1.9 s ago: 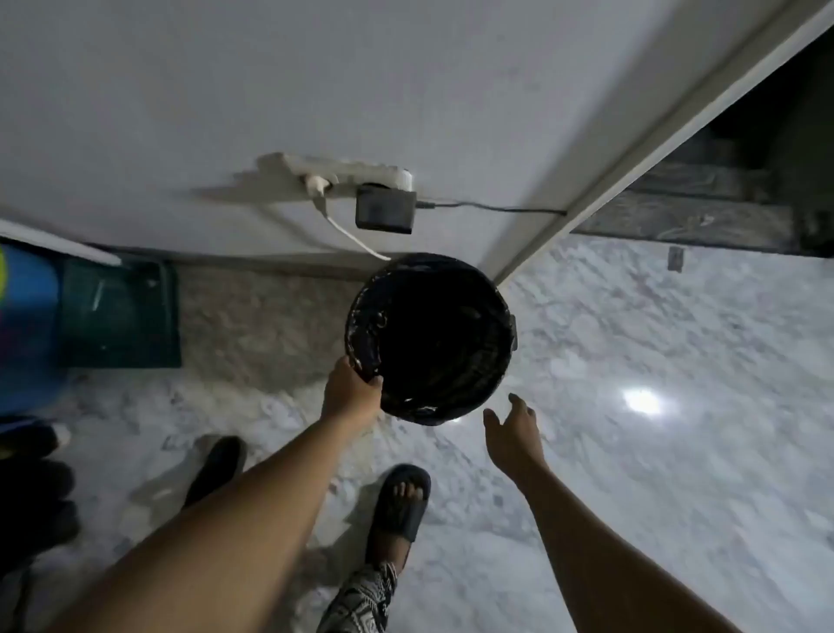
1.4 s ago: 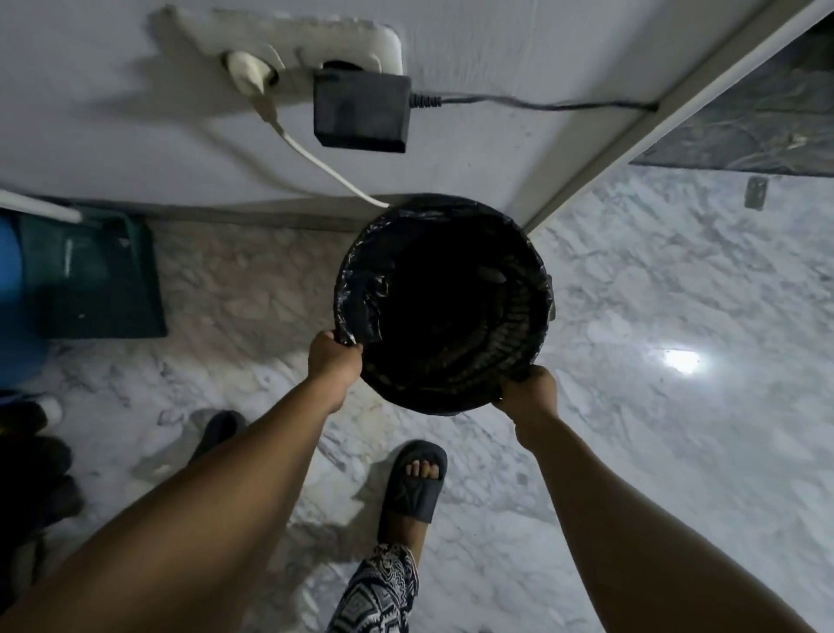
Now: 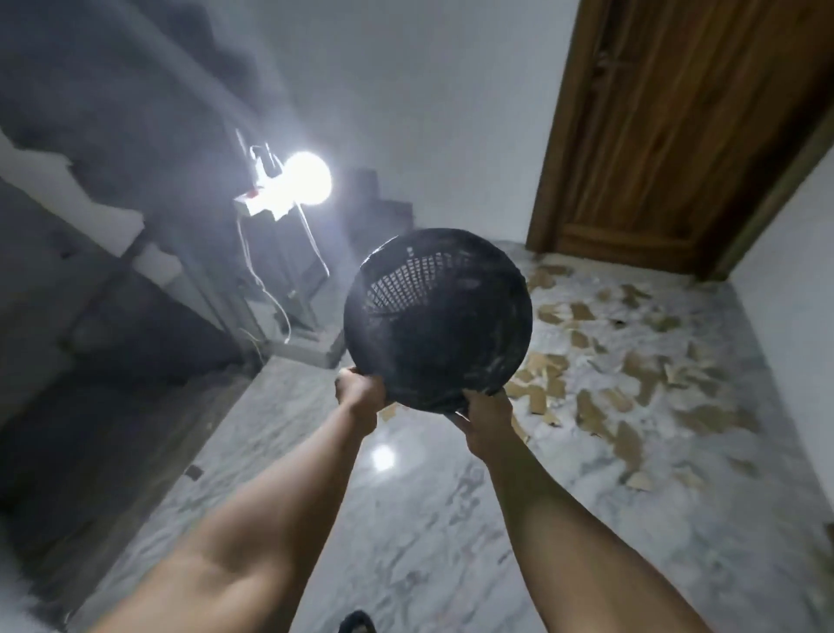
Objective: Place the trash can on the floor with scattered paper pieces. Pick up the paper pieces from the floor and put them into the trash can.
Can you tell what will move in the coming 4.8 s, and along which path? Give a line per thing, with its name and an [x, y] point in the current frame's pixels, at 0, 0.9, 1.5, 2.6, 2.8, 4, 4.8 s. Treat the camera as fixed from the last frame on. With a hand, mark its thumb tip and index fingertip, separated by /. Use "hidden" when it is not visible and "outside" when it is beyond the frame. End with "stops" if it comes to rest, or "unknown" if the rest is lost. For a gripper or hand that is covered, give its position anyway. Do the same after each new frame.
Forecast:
black trash can with liner: [438, 320] [592, 199] [497, 184] [456, 285] stops
bunch of torn cardboard pieces: hidden [409, 365] [409, 365] [409, 365] [409, 365] [413, 372] [421, 395]
stack of torn cardboard pieces: hidden [440, 382] [440, 382] [440, 382] [440, 382] [438, 387] [456, 381]
left hand: [379, 374]/[385, 367] [544, 220]/[547, 209] [477, 203]/[475, 201] [433, 298]/[433, 300] [434, 294]/[433, 298] [414, 378]/[405, 372] [422, 395]/[418, 386]
right hand: [454, 384]/[470, 372] [603, 235]/[608, 235] [524, 204]/[525, 199] [463, 304]/[464, 301] [463, 302]/[463, 300] [429, 386]/[440, 373] [449, 376]/[462, 369]

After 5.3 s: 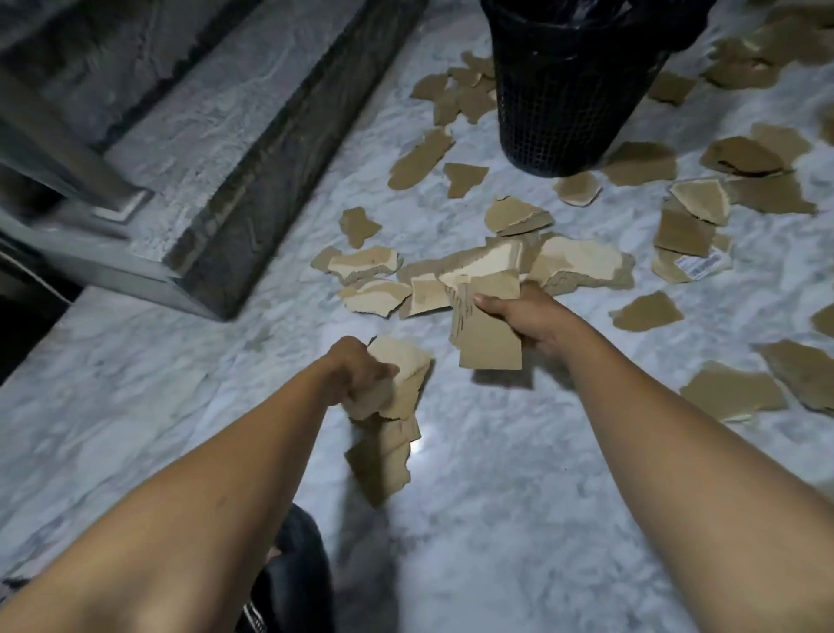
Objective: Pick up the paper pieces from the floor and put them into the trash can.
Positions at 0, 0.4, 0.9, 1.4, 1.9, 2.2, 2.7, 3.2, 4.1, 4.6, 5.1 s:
bunch of torn cardboard pieces: [395, 378] [400, 373] [339, 279] [349, 327] [368, 332] [334, 318] [296, 299] [308, 300] [320, 311] [366, 229] [396, 232]
stack of torn cardboard pieces: [485, 317] [461, 374] [386, 451] [429, 297] [424, 306] [405, 297] [364, 304] [379, 309] [441, 330] stops
left hand: [400, 365]/[375, 373] [406, 348]/[396, 340] [335, 270]/[324, 270] [360, 315]/[355, 316] [367, 325]/[374, 307] [340, 317]/[338, 289] [295, 289]/[310, 270] [308, 298]/[325, 286] [329, 313]/[329, 298] [374, 212]/[349, 218] [397, 222]/[385, 211]
right hand: [467, 296]/[480, 303] [449, 376]/[458, 367] [384, 457]/[388, 417] [452, 301]/[447, 280] [442, 316]/[435, 278] [424, 306]/[412, 263] [372, 314]/[364, 274] [381, 323]/[379, 282] [414, 342]/[444, 301] [409, 335]/[441, 304] [420, 330]/[447, 299]

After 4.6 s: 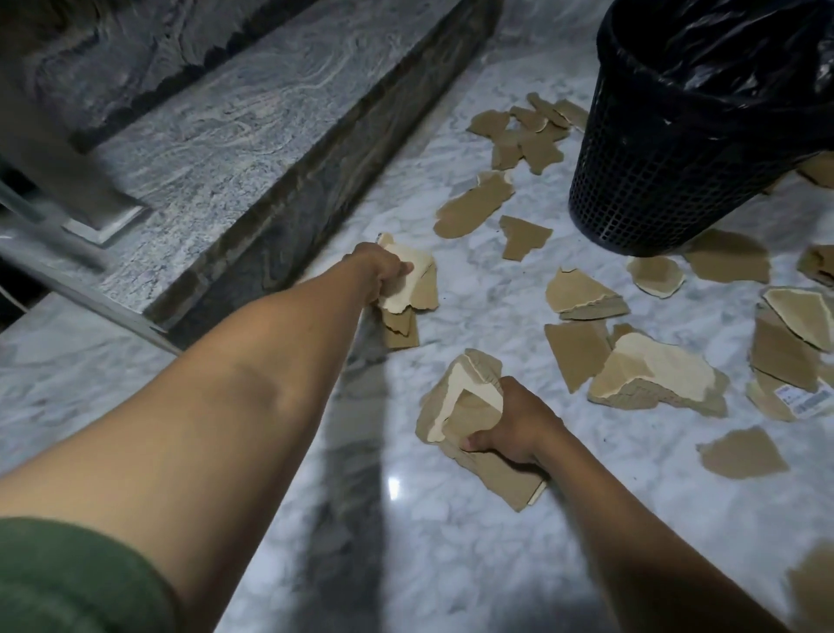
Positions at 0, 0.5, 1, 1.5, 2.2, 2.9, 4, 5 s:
bunch of torn cardboard pieces: [407, 287] [443, 301] [689, 68] outside hidden hidden hidden hidden
stack of torn cardboard pieces: [476, 424] [484, 426] [827, 80] outside hidden hidden hidden hidden
bunch of brown cardboard scraps: [584, 295] [584, 295] [584, 295] [584, 295] [584, 295] [572, 317] [652, 403] [697, 491]
bunch of pale cardboard scraps: [658, 375] [658, 375] [658, 375] [658, 375] [658, 375] [633, 373] outside outside
left hand: [418, 266]/[384, 264] [447, 285]/[432, 268] outside outside outside [598, 312]/[598, 299] [705, 451]/[666, 368] [772, 548]/[745, 459]
right hand: [450, 442]/[484, 394] [462, 435]/[494, 390] outside outside outside [632, 393]/[675, 322] outside outside

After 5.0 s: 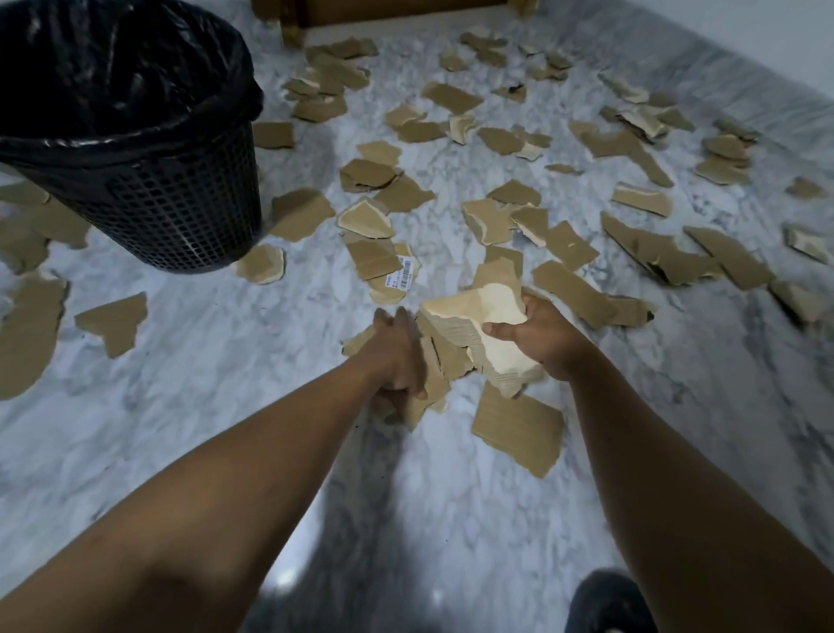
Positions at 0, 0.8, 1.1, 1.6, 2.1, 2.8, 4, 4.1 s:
bunch of brown cardboard scraps: [410, 376] [387, 372] [385, 380] [461, 379] [460, 376] [395, 398] [1, 3] [40, 85]
bunch of pale cardboard scraps: [482, 326] [496, 428] [509, 355] [507, 324] [501, 326] [450, 342] outside [3, 10]
left hand: [439, 385]/[401, 342] [395, 377]/[368, 351] [389, 394]/[366, 365] [465, 381]/[453, 335] [477, 367]/[447, 329] [388, 398]/[373, 386] outside outside
right hand: [481, 326]/[491, 305] [494, 445]/[509, 387] [510, 367]/[533, 341] [492, 332]/[520, 297] [480, 336]/[510, 293] [435, 353]/[471, 304] outside outside

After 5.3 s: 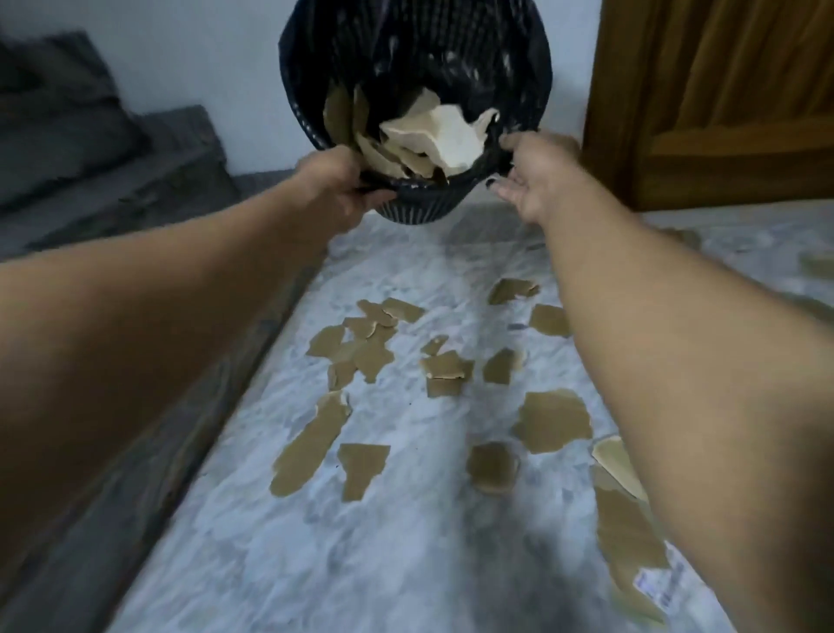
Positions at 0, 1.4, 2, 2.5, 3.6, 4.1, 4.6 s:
black trash can with liner: [417, 104] [421, 217] [424, 226] stops
bunch with long cardboard strip: [310, 444] [310, 444] [310, 444] [308, 447] [369, 466] [390, 402] [340, 412]
bunch of torn cardboard scraps: [447, 372] [447, 372] [447, 372] [435, 383] [458, 416] [470, 446] [521, 425]
left hand: [374, 170]/[386, 156] [376, 212]/[385, 222] [336, 305]/[332, 296] [333, 415]/[309, 394] [378, 468]/[396, 433] [413, 380]/[406, 374] [353, 388]/[339, 375]
right hand: [497, 144]/[499, 144] [415, 230]/[420, 218] [402, 296]/[416, 283] [431, 383]/[439, 365] [445, 411]/[467, 408] [459, 442]/[487, 425] [504, 408]/[538, 393]

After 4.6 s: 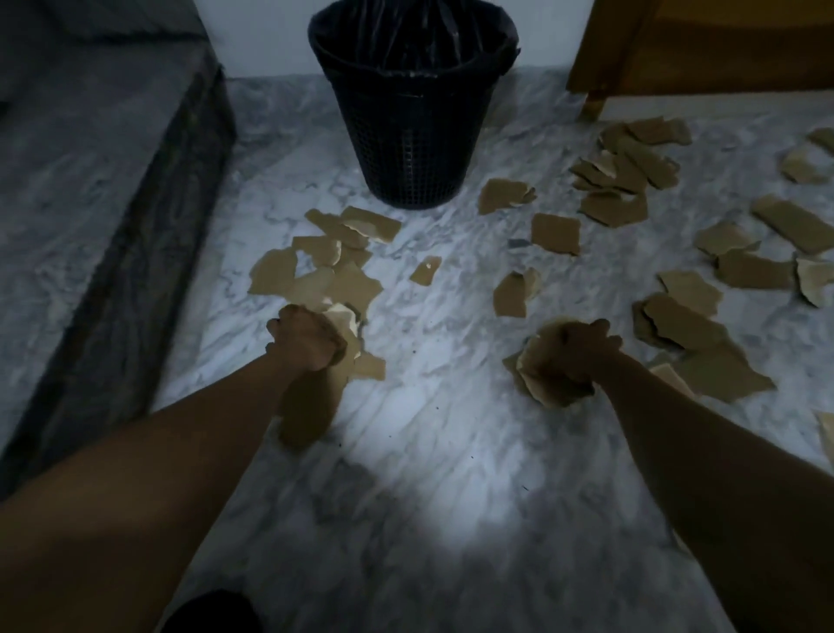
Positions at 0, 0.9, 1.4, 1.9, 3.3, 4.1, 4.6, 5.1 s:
bunch with long cardboard strip: [323, 372] [300, 322] [306, 302] [268, 317] [300, 332] [341, 335] [363, 344] [376, 352]
bunch of torn cardboard scraps: [550, 365] [434, 353] [386, 359] [354, 370] [379, 311] [504, 309] [500, 305] [493, 336]
left hand: [338, 340]/[312, 323] [310, 299]/[316, 310] [316, 292]/[305, 286] [289, 307]/[273, 273] [315, 337]/[288, 304] [358, 338]/[346, 304] [370, 354]/[358, 321] [385, 364]/[379, 341]
right hand: [539, 352]/[570, 329] [418, 344]/[429, 323] [367, 353]/[379, 325] [329, 357]/[342, 320] [353, 302]/[382, 287] [499, 283]/[513, 286] [487, 274]/[516, 273] [480, 311]/[506, 305]

